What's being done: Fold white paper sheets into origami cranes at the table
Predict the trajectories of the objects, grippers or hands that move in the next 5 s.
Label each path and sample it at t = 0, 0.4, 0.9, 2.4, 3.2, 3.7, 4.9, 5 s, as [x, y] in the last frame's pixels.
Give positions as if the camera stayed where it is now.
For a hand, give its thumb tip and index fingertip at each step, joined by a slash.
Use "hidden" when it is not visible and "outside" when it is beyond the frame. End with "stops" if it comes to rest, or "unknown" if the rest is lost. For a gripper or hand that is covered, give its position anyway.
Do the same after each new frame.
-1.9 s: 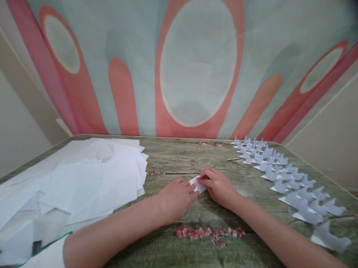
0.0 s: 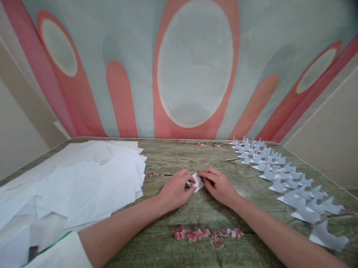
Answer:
left hand: [194, 187]/[195, 184] [196, 188]/[195, 177] [197, 191]/[196, 178] [197, 196]/[193, 181] [195, 180]/[194, 181] [196, 179]/[195, 175] [194, 187]/[199, 177] [195, 187]/[199, 177]
right hand: [206, 180]/[197, 177] [199, 183]/[200, 179] [198, 186]/[199, 179] [199, 184]/[197, 182] [198, 184]/[201, 189] [204, 179]/[200, 180] [205, 177]/[206, 174] [205, 178]/[205, 174]

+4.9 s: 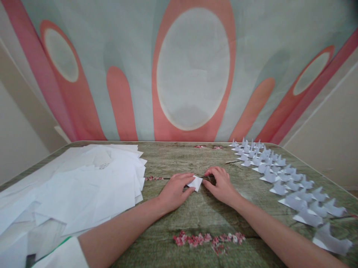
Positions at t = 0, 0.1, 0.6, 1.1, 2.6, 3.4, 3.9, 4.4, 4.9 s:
right hand: [205, 180]/[206, 177] [205, 181]/[206, 177] [204, 181]/[205, 177] [204, 182]/[205, 178] [203, 185]/[203, 178] [201, 181]/[200, 181] [201, 182]/[199, 182] [202, 182]/[197, 182] [200, 180]/[196, 182]

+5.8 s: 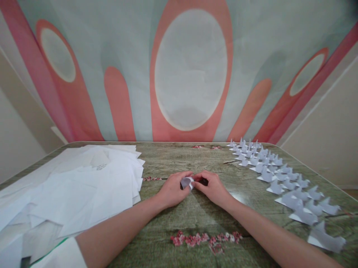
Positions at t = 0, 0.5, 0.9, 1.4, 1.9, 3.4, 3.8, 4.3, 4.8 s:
small folded white origami paper: [188, 183] [187, 184] [188, 184] [188, 186] [188, 186] [191, 188] stops
left hand: [190, 186]/[193, 174] [193, 183]/[194, 175] [193, 183]/[198, 178] [192, 184]/[197, 179] [190, 185]/[196, 179] [194, 185]/[200, 181] [194, 185]/[199, 182] [194, 185]/[199, 183] [190, 188]/[196, 184]
right hand: [193, 183]/[192, 180] [193, 184]/[193, 181] [193, 184]/[193, 181] [194, 183]/[192, 182] [195, 184]/[191, 182] [196, 184]/[193, 185] [196, 184]/[195, 186] [200, 189]/[197, 191] [197, 195]/[195, 196]

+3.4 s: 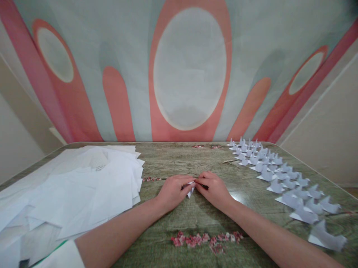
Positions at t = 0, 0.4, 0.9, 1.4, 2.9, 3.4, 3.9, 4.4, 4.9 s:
left hand: [194, 185]/[200, 181] [194, 185]/[199, 182] [194, 185]/[199, 183] [190, 188]/[196, 184] [192, 190]/[192, 191] [190, 191]/[192, 191] [196, 198]/[197, 188] [201, 208]/[202, 187] [195, 198]/[202, 189]
right hand: [196, 184]/[193, 185] [196, 184]/[195, 186] [200, 189]/[197, 191] [197, 195]/[195, 196] [197, 199]/[197, 201] [199, 198]/[196, 200] [203, 187]/[198, 188] [205, 183]/[198, 182] outside

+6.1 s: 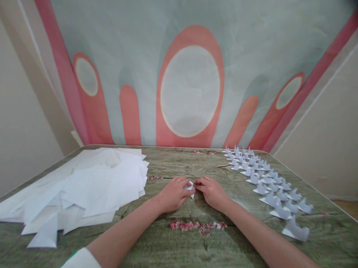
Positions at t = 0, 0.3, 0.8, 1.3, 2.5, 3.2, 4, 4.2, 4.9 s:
left hand: [190, 197]/[197, 194] [187, 201]/[196, 200] [190, 198]/[195, 194] [191, 193]/[194, 189] [187, 187]/[191, 180] [184, 183]/[188, 178] [186, 186]/[190, 181] stops
right hand: [199, 188]/[193, 188] [200, 189]/[193, 188] [204, 187]/[195, 186] [198, 190]/[193, 186] [193, 183]/[190, 183] stops

